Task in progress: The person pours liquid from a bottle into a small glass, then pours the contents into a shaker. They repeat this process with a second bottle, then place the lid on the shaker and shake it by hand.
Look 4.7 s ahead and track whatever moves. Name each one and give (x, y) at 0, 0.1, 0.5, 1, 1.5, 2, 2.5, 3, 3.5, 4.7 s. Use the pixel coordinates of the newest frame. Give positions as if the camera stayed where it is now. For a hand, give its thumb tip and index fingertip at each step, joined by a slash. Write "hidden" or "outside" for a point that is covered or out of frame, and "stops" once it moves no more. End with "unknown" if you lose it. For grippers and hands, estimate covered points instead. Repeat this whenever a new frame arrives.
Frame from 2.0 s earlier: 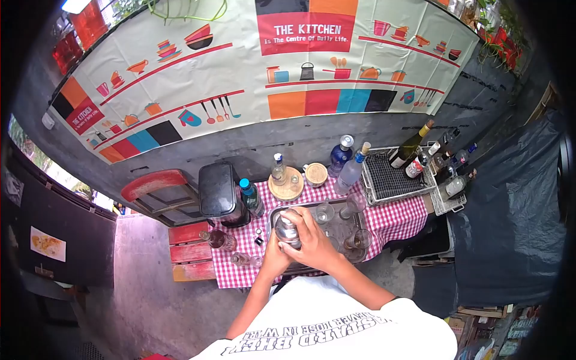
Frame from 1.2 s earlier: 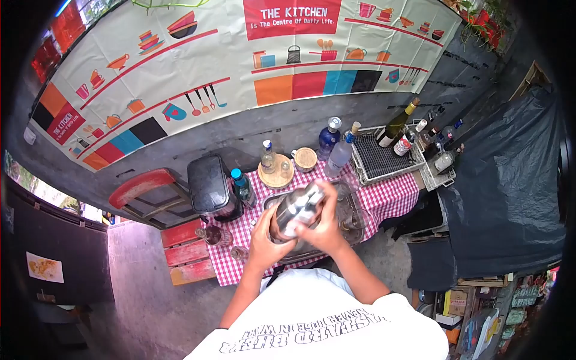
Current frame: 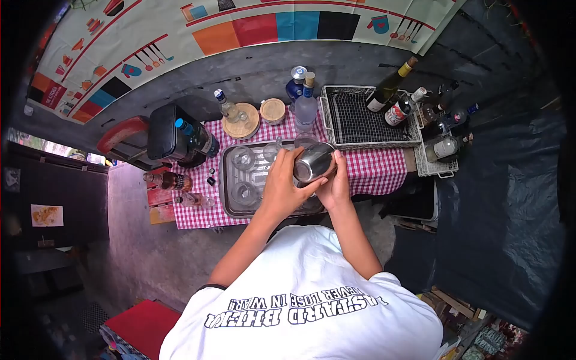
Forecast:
stainless steel cocktail shaker: (314, 162) (316, 163) (333, 159) (320, 170) (332, 172) (334, 158) (310, 178) (310, 187) (311, 179) (312, 176)
small steel shaker cap: hidden hidden (362, 139) (330, 154) (351, 159) (368, 133) (351, 146) (337, 156) (327, 163) (310, 160)
left hand: (324, 181)/(302, 149) (325, 182)/(304, 151) (327, 188)/(311, 156) (322, 195)/(319, 157) (324, 198)/(330, 152) (327, 188)/(318, 126) (321, 191)/(300, 170) (320, 199)/(300, 180) (320, 195)/(300, 171) (325, 199)/(310, 154)
right hand: (337, 151)/(324, 147) (338, 152)/(330, 145) (332, 160)/(364, 127) (304, 182)/(332, 144) (315, 182)/(353, 147) (333, 170)/(372, 116) (324, 167)/(302, 166) (323, 174)/(304, 175) (326, 165)/(315, 159) (303, 198)/(308, 152)

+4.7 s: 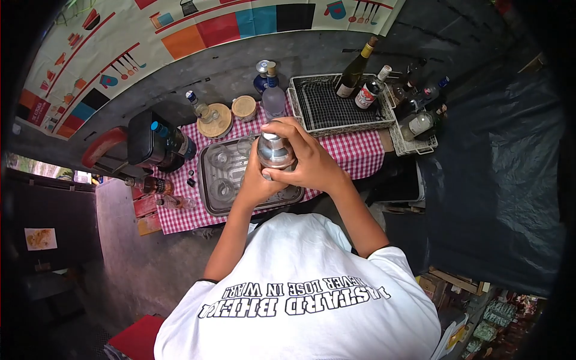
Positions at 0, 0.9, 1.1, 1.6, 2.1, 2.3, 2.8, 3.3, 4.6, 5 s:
stainless steel cocktail shaker: (275, 154) (277, 166) (277, 163) (278, 158) (271, 167) (268, 167) (274, 169) (278, 165) (286, 163) (284, 155)
small steel shaker cap: (272, 138) (280, 145) (282, 143) (307, 122) (320, 146) (321, 146) (322, 148) (321, 148) (325, 139) (325, 139)
left hand: (293, 177)/(274, 136) (292, 184)/(272, 138) (291, 183)/(272, 137) (291, 180)/(270, 136) (284, 188)/(263, 147) (282, 186)/(259, 148) (288, 188)/(264, 150) (292, 185)/(269, 148) (300, 182)/(274, 147) (304, 176)/(273, 148)
right hand: (267, 175)/(264, 127) (269, 156)/(281, 138) (270, 155)/(284, 138) (295, 126)/(297, 119) (317, 151)/(320, 140) (318, 150)/(320, 139) (320, 153)/(321, 139) (319, 145)/(323, 147) (282, 190)/(292, 139) (281, 181)/(291, 136)

